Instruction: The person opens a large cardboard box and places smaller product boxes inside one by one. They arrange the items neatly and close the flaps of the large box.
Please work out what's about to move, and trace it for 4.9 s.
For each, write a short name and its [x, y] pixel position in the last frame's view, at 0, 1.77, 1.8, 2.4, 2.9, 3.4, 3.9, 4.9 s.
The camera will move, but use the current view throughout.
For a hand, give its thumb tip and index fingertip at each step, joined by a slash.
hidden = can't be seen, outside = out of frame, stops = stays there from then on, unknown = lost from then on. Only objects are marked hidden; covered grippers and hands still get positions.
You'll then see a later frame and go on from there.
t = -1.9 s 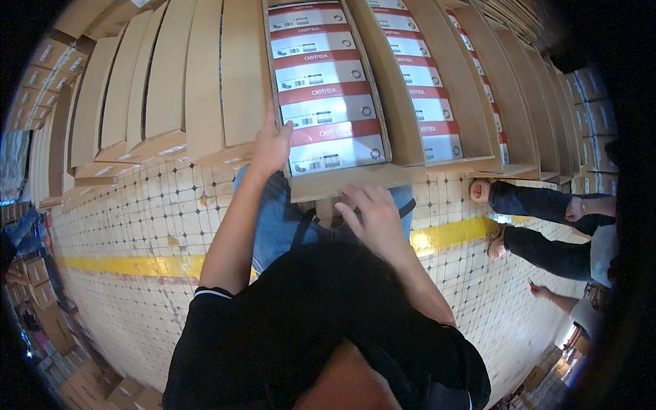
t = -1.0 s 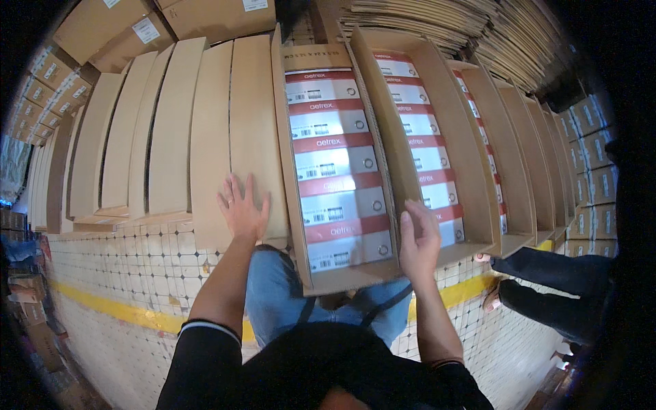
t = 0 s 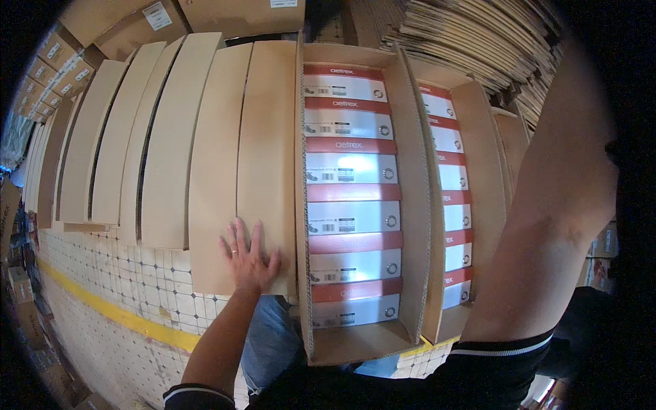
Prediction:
long cardboard carton of shoe boxes: [243, 164] [250, 178] [247, 167] [245, 135] [245, 135] [246, 153] [229, 204] [221, 227]
left hand: [275, 250]/[256, 223] [189, 249]/[190, 241] [178, 236]/[180, 230] [133, 98]/[133, 110] [136, 101]/[135, 113] [203, 231]/[201, 220] [207, 291]/[183, 246] [178, 242]/[179, 208]
right hand: outside [281, 251]/[295, 244] [277, 234]/[293, 227] [258, 41]/[305, 34] [268, 48]/[309, 46] [289, 228]/[294, 218] [238, 297]/[244, 280] [242, 351]/[247, 350]

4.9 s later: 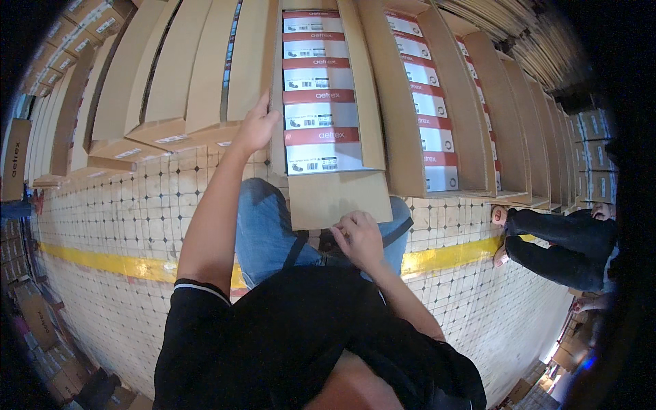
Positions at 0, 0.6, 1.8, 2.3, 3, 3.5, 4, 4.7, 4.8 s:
long cardboard carton of shoe boxes: [323, 97] [324, 93] [329, 75] [334, 104] [346, 78] stops
long cardboard carton of shoe boxes: [229, 61] [229, 61] [229, 61] [229, 61] [229, 61] [249, 56] [247, 58] [240, 64] [239, 53]
left hand: [276, 112]/[272, 88] [279, 111]/[272, 88] [267, 97]/[252, 75] [263, 118]/[252, 93] [268, 119]/[255, 98] [275, 97]/[266, 78] [231, 131]/[215, 102] [155, 40]/[148, 58] [151, 13]/[145, 29]
right hand: [335, 230]/[341, 227] [366, 164]/[375, 152] [342, 33]/[338, 38] [334, 7]/[332, 7] [247, 120]/[252, 116] [256, 138]/[271, 103] [277, 115]/[288, 97] [263, 8]/[287, 20] outside

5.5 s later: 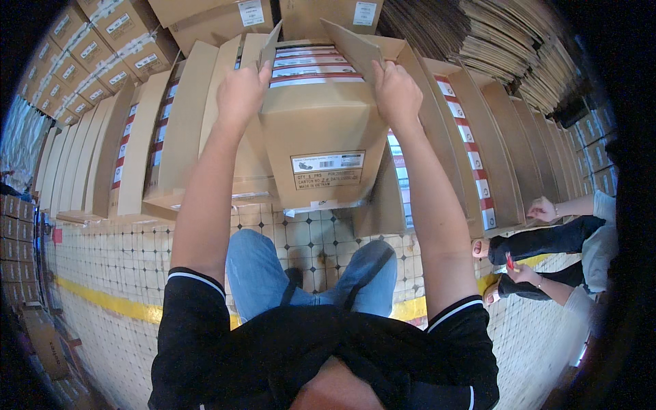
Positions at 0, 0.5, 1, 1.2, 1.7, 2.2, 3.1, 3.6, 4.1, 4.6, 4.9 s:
long cardboard carton of shoe boxes: [320, 118] [317, 116] [314, 120] [316, 130] [317, 127] [318, 124] [326, 127] [316, 129] [307, 109] [315, 114] [315, 114]
left hand: [269, 68]/[253, 79] [299, 168]/[289, 146] [273, 159]/[276, 144] [275, 161]/[277, 147] [272, 159]/[275, 143] [284, 163]/[284, 144] [269, 143]/[258, 127] [268, 151]/[257, 131] stops
right hand: [374, 67]/[386, 76] [308, 184]/[313, 165] [308, 172]/[326, 162] [323, 230]/[331, 226] [362, 146]/[359, 131] [367, 157]/[362, 147] [338, 129]/[338, 111] [324, 34]/[315, 43] outside/[324, 6] outside outside/[276, 7]

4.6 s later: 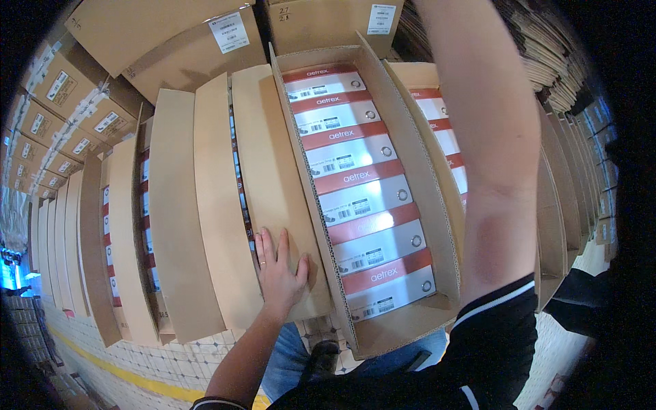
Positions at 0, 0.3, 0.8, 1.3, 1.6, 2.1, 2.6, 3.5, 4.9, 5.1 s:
long cardboard carton of shoe boxes: [244, 195] [244, 195] [244, 195] [244, 195] [241, 191] [246, 215] [246, 215] [238, 220] [229, 232] [234, 221]

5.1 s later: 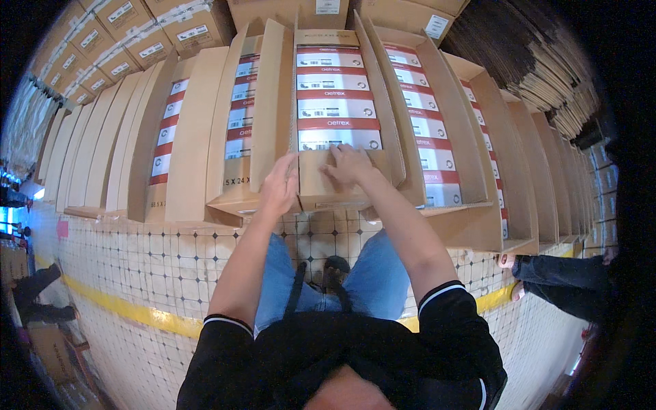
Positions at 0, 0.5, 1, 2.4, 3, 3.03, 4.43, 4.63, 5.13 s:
long cardboard carton of shoe boxes: [336, 111] [339, 123] [339, 124] [335, 98] [341, 140] [342, 141] [350, 112] stops
left hand: [294, 171]/[293, 154] [292, 180]/[290, 160] [301, 179]/[300, 157] [282, 161]/[270, 140] [285, 169]/[271, 148] [285, 169]/[270, 148] [269, 139]/[271, 131] [241, 183]/[229, 157] [208, 192]/[208, 194]
right hand: [325, 168]/[334, 150] [357, 221]/[358, 208] [348, 250]/[347, 215] [385, 109]/[394, 91] [343, 34]/[333, 39] [343, 34]/[332, 38] [290, 196]/[293, 172] [269, 197]/[267, 170] [300, 166]/[297, 157]

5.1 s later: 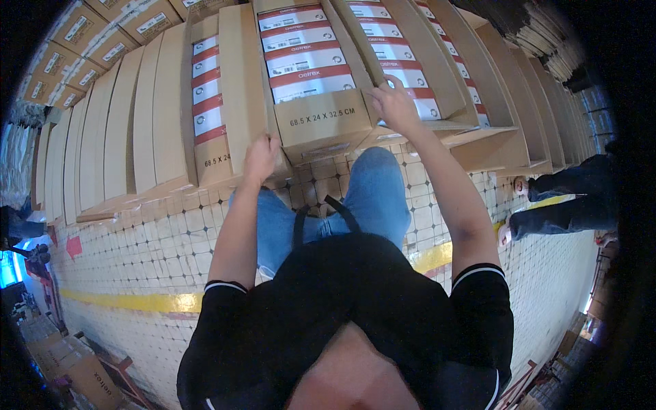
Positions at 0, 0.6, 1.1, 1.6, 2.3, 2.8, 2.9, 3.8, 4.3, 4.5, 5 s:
long cardboard carton of shoe boxes: [311, 70] [310, 70] [311, 62] [309, 69] [318, 86] [311, 88] [313, 85] [320, 82] [303, 62] stops
left hand: [276, 137]/[270, 140] [281, 135]/[272, 132] [285, 142]/[270, 114] [287, 151]/[267, 114] [286, 157]/[274, 114] [279, 156]/[270, 123] [284, 158]/[269, 122] [296, 173]/[278, 127] [293, 175]/[277, 131] [290, 173]/[274, 129] [290, 167]/[273, 124]
right hand: [375, 100]/[370, 92] [371, 106]/[368, 95] [329, 137]/[322, 118] [317, 114]/[325, 100] [331, 140]/[330, 121] [250, 133]/[257, 119] [274, 116]/[280, 114] outside outside outside [198, 62]/[208, 63]

